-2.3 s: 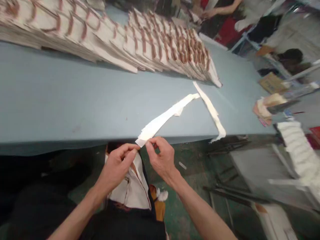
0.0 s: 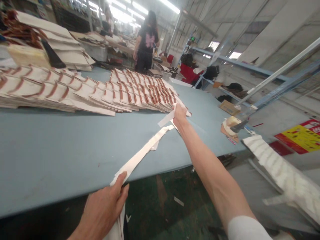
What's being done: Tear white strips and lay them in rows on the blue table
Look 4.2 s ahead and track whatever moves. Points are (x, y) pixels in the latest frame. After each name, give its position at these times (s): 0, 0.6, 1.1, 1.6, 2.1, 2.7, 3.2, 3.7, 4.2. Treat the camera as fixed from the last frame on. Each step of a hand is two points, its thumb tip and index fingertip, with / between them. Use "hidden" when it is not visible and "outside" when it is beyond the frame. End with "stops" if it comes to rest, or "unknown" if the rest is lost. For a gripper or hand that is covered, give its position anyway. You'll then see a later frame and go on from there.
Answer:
white tape strip: (170, 116) (125, 131) outside outside hidden hidden outside outside outside
cream pouch with brown lining: (118, 228) (118, 228) (118, 228) (118, 228) (118, 228) (118, 228) (118, 228) (118, 228) outside
left hand: (122, 185)/(123, 175) (115, 201)/(123, 186) outside unknown
right hand: (176, 103)/(173, 104) (126, 116)/(124, 121) (36, 199)/(31, 210) outside unknown

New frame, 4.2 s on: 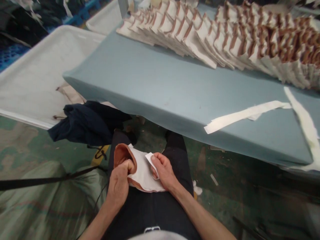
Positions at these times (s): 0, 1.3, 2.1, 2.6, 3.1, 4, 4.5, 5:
white tape strip: (151, 161) (159, 160) (164, 153) (163, 152) (162, 153) (161, 153) (161, 153) (160, 159)
cream pouch with brown lining: (139, 170) (152, 159) (153, 159) (153, 156) (152, 156) (149, 155) (148, 154) (145, 147)
left hand: (124, 163)/(127, 179) (153, 158)/(163, 167) (157, 158)/(167, 161) (155, 159)/(161, 160) (151, 160)/(159, 158) (155, 157)/(159, 160) (153, 153)/(157, 155) (150, 151)/(157, 149)
right hand: (151, 155)/(151, 162) (158, 160)/(161, 167) (160, 152)/(168, 162) (157, 150)/(165, 159) (156, 150)/(163, 158) (156, 150)/(159, 157) (156, 151)/(160, 155) (156, 148)/(163, 157)

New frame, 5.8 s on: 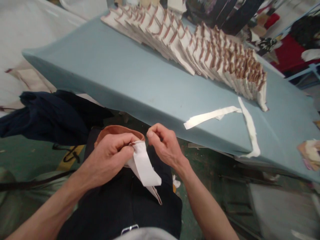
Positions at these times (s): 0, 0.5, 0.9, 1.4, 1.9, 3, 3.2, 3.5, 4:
white tape strip: (146, 168) (147, 182) (145, 178) (148, 186) (153, 187) (149, 181) (148, 181) (147, 183) (147, 196)
cream pouch with brown lining: (134, 159) (135, 166) (134, 166) (138, 169) (140, 166) (138, 169) (138, 171) (137, 172) (139, 175)
left hand: (135, 147)/(138, 157) (135, 158)/(136, 159) (132, 151)/(132, 154) (131, 162)/(146, 155) (133, 158)/(143, 155) (139, 160)/(136, 173) (137, 160)/(132, 174) (137, 160)/(131, 175) (139, 169)/(122, 183)
right hand: (149, 134)/(150, 141) (137, 156)/(148, 152) (138, 151)/(144, 155) (139, 161)/(144, 160) (149, 161)/(149, 162) (150, 152)/(150, 166) (144, 157)/(155, 168) (147, 161)/(149, 168) (138, 176)/(152, 178)

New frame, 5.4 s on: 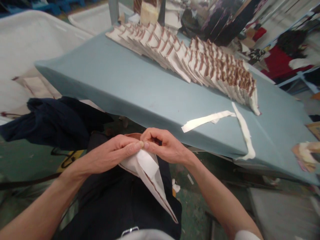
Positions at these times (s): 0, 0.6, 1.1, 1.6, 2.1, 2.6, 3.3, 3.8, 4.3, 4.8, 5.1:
white tape strip: (149, 164) (147, 151) (148, 152) (144, 155) (144, 154) (144, 161) (152, 188) (155, 186) (154, 190) (161, 205) (158, 197)
cream pouch with brown lining: (144, 169) (144, 164) (138, 154) (134, 155) (132, 152) (130, 154) (141, 172) (141, 168) (137, 165) (141, 176) (140, 174)
left hand: (143, 145)/(138, 162) (143, 137)/(132, 153) (144, 136)/(137, 150) unknown
right hand: (141, 144)/(146, 147) (146, 150)/(153, 160) (146, 150)/(156, 165) (146, 162)/(151, 177) (145, 165)/(147, 183) (154, 173)/(157, 181) (142, 173)/(149, 175) (143, 167)/(151, 170) (136, 176)/(153, 174) (143, 189)/(157, 183) (151, 178)/(155, 181)

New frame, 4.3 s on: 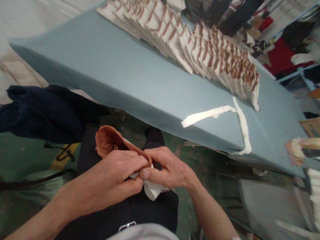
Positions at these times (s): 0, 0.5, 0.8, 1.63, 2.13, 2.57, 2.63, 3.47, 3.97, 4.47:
white tape strip: (152, 190) (160, 209) (157, 199) hidden hidden hidden hidden hidden hidden hidden
cream pouch with brown lining: (134, 163) (138, 176) (137, 174) (141, 175) (155, 166) (152, 143) (151, 145) hidden hidden hidden
left hand: (134, 171)/(134, 182) (138, 181)/(127, 198) (139, 175)/(132, 192) (188, 226)/(180, 229) unknown
right hand: (133, 177)/(151, 172) (140, 192)/(155, 183) (150, 182)/(153, 180) (137, 141)/(130, 148) (148, 136)/(155, 141) (175, 114)/(175, 126) (172, 118)/(172, 128) (160, 111)/(160, 121) (156, 112)/(157, 119) (166, 90)/(164, 96)

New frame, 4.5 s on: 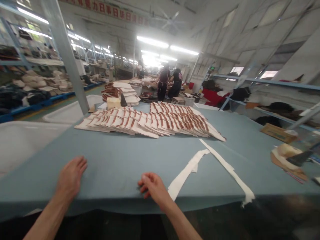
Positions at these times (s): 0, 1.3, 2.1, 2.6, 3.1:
fanned stack of cream brown-trimmed pouches: (113, 122) (112, 123) (101, 148) (95, 166) (88, 167)
left hand: (83, 155)/(86, 155) (99, 126)/(99, 126) (93, 163)/(91, 158) unknown
right hand: (140, 176)/(141, 180) (138, 130)/(134, 131) unknown

